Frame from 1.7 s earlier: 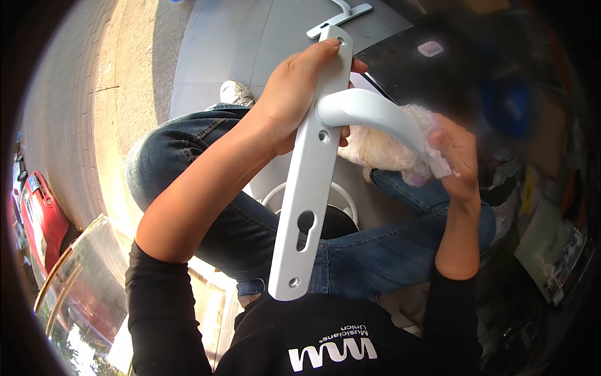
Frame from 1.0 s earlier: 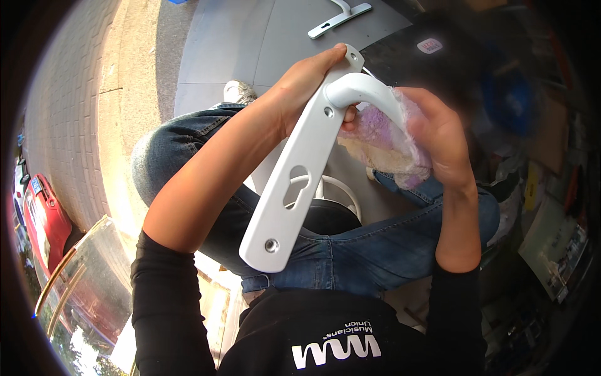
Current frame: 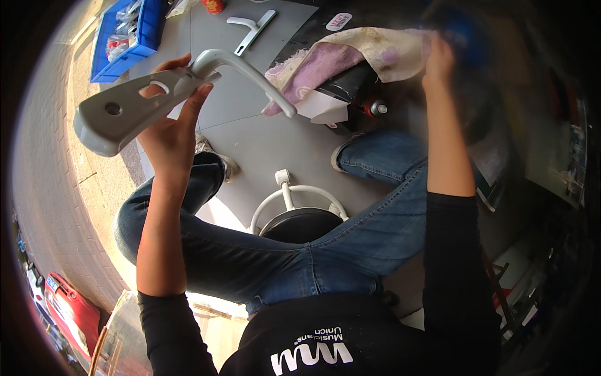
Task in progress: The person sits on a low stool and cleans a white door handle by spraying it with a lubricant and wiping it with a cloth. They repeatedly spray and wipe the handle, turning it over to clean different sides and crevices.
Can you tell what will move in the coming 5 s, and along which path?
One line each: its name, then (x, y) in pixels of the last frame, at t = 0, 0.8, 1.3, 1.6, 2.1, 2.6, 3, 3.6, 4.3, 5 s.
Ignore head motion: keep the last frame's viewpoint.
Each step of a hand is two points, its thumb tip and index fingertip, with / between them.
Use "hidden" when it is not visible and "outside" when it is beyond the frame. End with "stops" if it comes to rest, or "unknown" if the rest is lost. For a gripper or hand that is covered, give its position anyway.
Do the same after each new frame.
white door handle with backplate: (178, 86) (179, 83) (136, 95) (128, 100) (132, 93) (134, 91) (205, 107) (250, 116) (255, 129) (259, 127)
pink and white cloth: (338, 58) (310, 60) stops
blue, yellow and red SM-40 spray can: (374, 108) (399, 94) (361, 201) (149, 126) (160, 113) (166, 110) (182, 153) (196, 151) (201, 116) (165, 131)
left hand: (210, 84)/(193, 74) (202, 87)/(185, 68) (158, 93)/(146, 86) (156, 91)/(140, 84) (161, 86)/(141, 74) (163, 87)/(143, 76) (191, 101)/(174, 74) (235, 115)/(238, 93) (245, 119)/(249, 102) (250, 120)/(261, 109)
right hand: (431, 38)/(428, 37) (388, 94)/(411, 92) (455, 118)/(382, 20) (301, 117)/(311, 20) (386, 40)/(296, 16) (358, 53)/(325, 12) (283, 78)/(273, 69) (310, 42)/(268, 73) (271, 88)/(287, 61) (269, 94)/(289, 62)

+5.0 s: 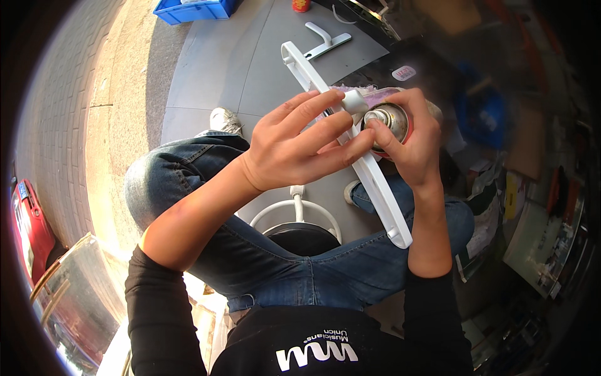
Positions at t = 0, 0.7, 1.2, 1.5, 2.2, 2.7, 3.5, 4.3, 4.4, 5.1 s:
white door handle with backplate: (355, 146) (339, 104) (314, 76) (331, 97) (308, 89) (255, 52) (210, 35) (337, 69) (336, 71) (335, 54)
blue, yellow and red SM-40 spray can: (385, 130) (421, 140) (425, 150) (412, 156) (405, 165) (468, 150) (434, 196) (393, 141) (390, 139) (390, 116)
left hand: (346, 136)/(368, 134) (326, 113)/(335, 76) (332, 100)/(323, 66) (349, 124)/(345, 80) (333, 119)/(320, 63) (280, 72)/(260, 30) (244, 55)/(222, 24) (317, 106)/(323, 49) (317, 106)/(322, 51) (318, 95)/(326, 44)
right hand: (370, 123)/(391, 104) (445, 109)/(439, 101) (442, 137)/(454, 145) (412, 142)/(428, 154) (401, 148)/(415, 158) (485, 180)/(527, 172) (496, 204)/(505, 152) (355, 139)/(353, 80) (351, 137)/(345, 79) (353, 129)/(342, 76)

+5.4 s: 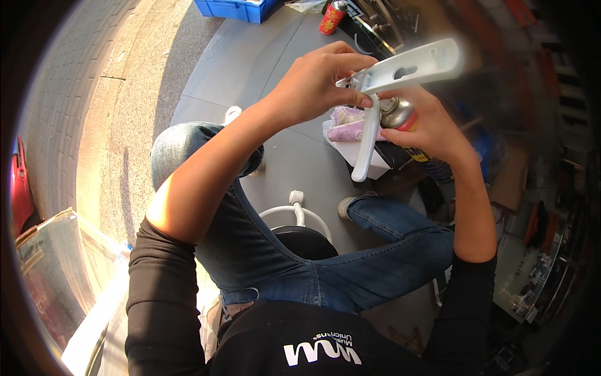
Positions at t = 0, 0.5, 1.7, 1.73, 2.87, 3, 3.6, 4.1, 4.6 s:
white door handle with backplate: (383, 77) (384, 74) (349, 75) (351, 75) (368, 63) (360, 55) (342, 48) (366, 61) (387, 111)
pink and white cloth: (347, 125) (347, 125) (347, 125) (347, 125) (414, 114) (386, 135) (345, 125) (372, 145) (336, 132)
blue, yellow and red SM-40 spray can: (409, 133) (415, 135) (404, 174) (402, 176) (420, 168) stops
left hand: (364, 104)/(377, 68) (366, 103)/(377, 66) (348, 96)/(354, 69) (350, 98)/(357, 71) (367, 89)/(372, 53) (370, 94)/(378, 53) (356, 81)/(356, 51) (360, 90)/(366, 52) (368, 105)/(392, 73)
right hand: (385, 134)/(384, 97) (388, 133)/(387, 98) (406, 165)/(425, 172) (405, 166)/(422, 173) (490, 140)/(495, 126) (426, 118)/(429, 113) (388, 109)/(385, 108) (407, 142)/(407, 133) (400, 105)/(398, 77)

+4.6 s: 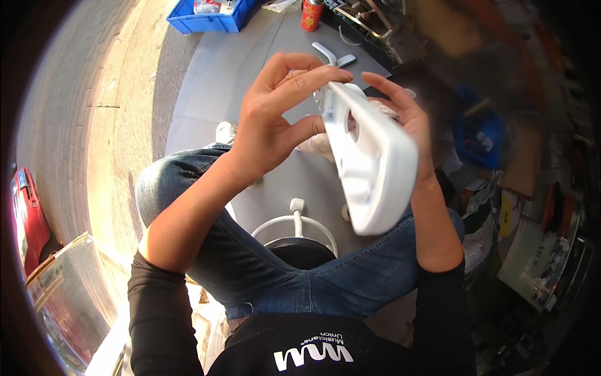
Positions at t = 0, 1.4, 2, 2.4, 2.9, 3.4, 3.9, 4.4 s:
white door handle with backplate: (349, 127) (351, 153) (360, 155) (335, 128) (327, 85) (375, 93) (379, 87) (379, 87)
pink and white cloth: (317, 144) (380, 141) (369, 122) (366, 148) (347, 159) (346, 155) (347, 161) (347, 160)
left hand: (328, 122)/(346, 78) (346, 145)/(361, 111) (354, 149)/(374, 113) (335, 126)/(347, 80) (345, 120)/(345, 74) (351, 122)/(361, 70) (357, 123)/(369, 69) (356, 123)/(368, 71)
right hand: (371, 113)/(368, 76) (369, 135)/(364, 96) (368, 122)/(366, 100) (364, 132)/(357, 92) (390, 105)/(365, 86) (381, 107)/(360, 92) (380, 110)/(363, 99) (377, 114)/(363, 100)

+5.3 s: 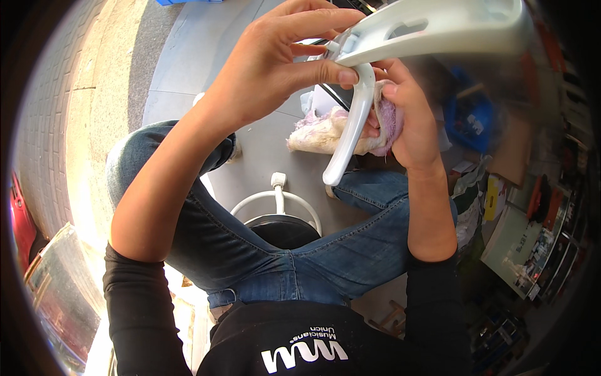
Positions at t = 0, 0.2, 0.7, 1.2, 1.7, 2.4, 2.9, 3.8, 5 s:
white door handle with backplate: (380, 39) (381, 46) (386, 67) (393, 74) (393, 71) (389, 69) (382, 64) (318, 25) (349, 61)
pink and white cloth: (338, 132) (342, 131) (329, 135) (327, 133) (325, 134) (328, 135) (326, 135) (389, 120) (306, 161)
left hand: (348, 83)/(365, 23) (351, 88)/(368, 29) (349, 97)/(376, 41) (353, 100)/(384, 44) (352, 98)/(385, 43) (352, 103)/(383, 44) (350, 94)/(371, 50) (319, 54)/(340, 4) (325, 103)/(332, 35)
right hand: (391, 85)/(356, 60) (387, 78)/(355, 55) (378, 90)/(359, 63) (385, 92)/(371, 70) (388, 81)/(373, 78) (389, 87)/(373, 70) (380, 90)/(366, 68) (463, 65)/(434, 69) (349, 79)/(354, 56)

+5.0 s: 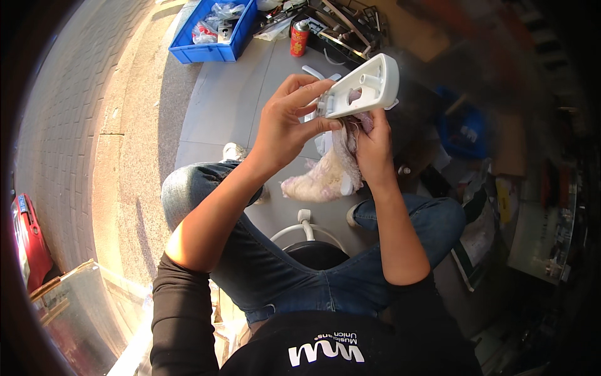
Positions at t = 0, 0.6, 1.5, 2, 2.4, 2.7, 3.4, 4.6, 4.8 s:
white door handle with backplate: (347, 99) (308, 80) (320, 99) (310, 91) (270, 90) (247, 101) (289, 146) stops
pink and white cloth: (331, 169) (355, 159) (391, 138) stops
blue, yellow and red SM-40 spray can: (404, 172) (396, 176) (392, 178) (409, 176) (408, 201) (401, 229) (323, 137) (322, 123) (321, 122)
left hand: (337, 126)/(334, 83) (321, 104)/(319, 77) (323, 117)/(321, 86) (317, 105)/(307, 75) (275, 104)/(269, 79) (255, 115)/(248, 88) (272, 142)/(283, 117) (282, 142)/(289, 121) (282, 141)/(288, 120)
right hand: (350, 111)/(350, 95) (371, 120)/(370, 123) (384, 181)/(394, 180) (402, 173)/(421, 176) (459, 211)/(436, 160) (468, 203)/(423, 189) (303, 126)/(315, 119) (305, 127)/(321, 108) (303, 128)/(320, 108)

